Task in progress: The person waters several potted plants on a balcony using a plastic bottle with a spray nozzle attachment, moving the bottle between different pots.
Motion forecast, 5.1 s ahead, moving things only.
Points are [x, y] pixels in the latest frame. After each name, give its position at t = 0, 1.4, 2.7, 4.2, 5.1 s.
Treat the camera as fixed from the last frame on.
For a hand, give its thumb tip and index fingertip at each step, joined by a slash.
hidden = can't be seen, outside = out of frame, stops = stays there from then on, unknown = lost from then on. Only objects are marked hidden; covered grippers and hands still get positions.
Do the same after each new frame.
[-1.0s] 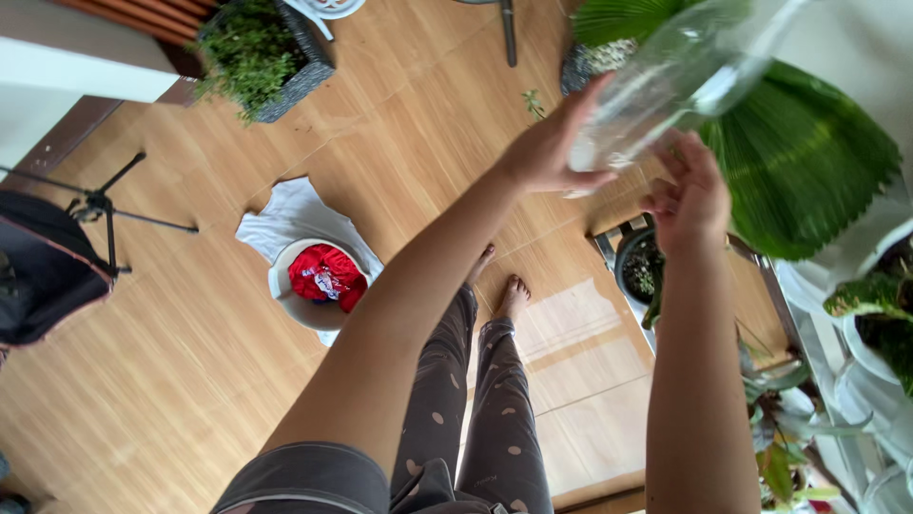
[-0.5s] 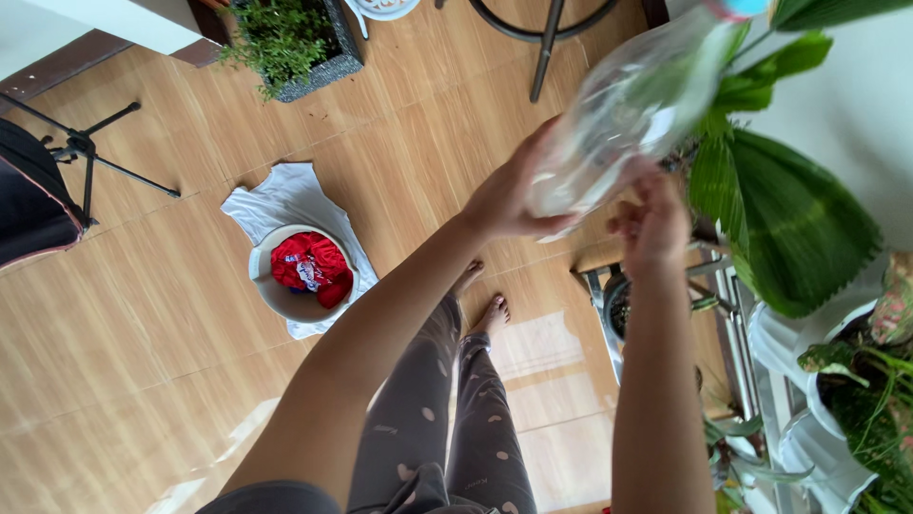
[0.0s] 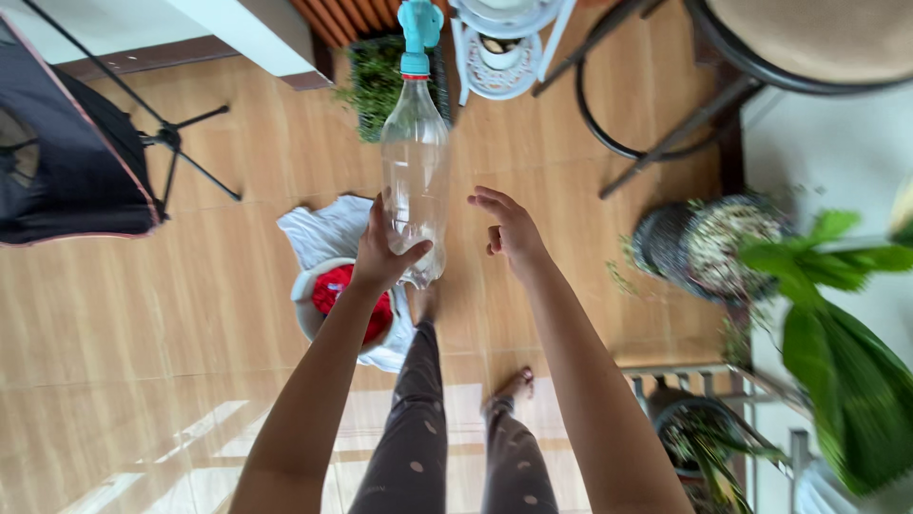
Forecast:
clear plastic bottle with turquoise nozzle: [415, 168] [296, 84] [313, 97] [281, 12] outside
left hand: [429, 247]/[384, 190] [299, 94]/[282, 104] [316, 105]/[294, 113] [349, 100]/[260, 57] [77, 312]/outside
right hand: [484, 204]/[477, 195] [343, 91]/[349, 97] [377, 131]/[372, 130] [439, 59]/[442, 57] unknown

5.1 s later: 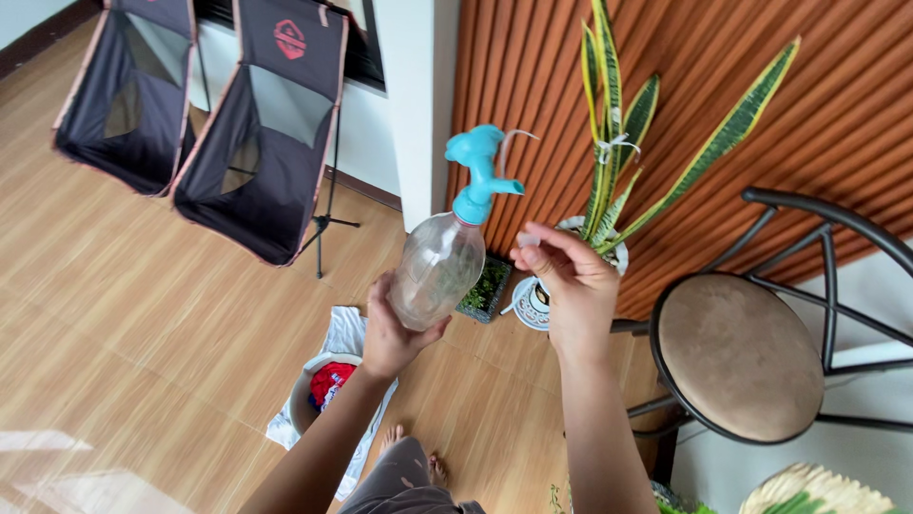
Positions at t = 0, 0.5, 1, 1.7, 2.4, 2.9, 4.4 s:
clear plastic bottle with turquoise nozzle: [441, 258] [273, 273] outside outside outside outside outside
small translucent nozzle cap: [529, 238] [319, 179] outside outside outside outside hidden
left hand: [445, 321]/[389, 273] [282, 339]/[195, 309] outside outside outside outside outside
right hand: [528, 251]/[535, 229] [311, 185]/[320, 159] outside outside outside outside outside

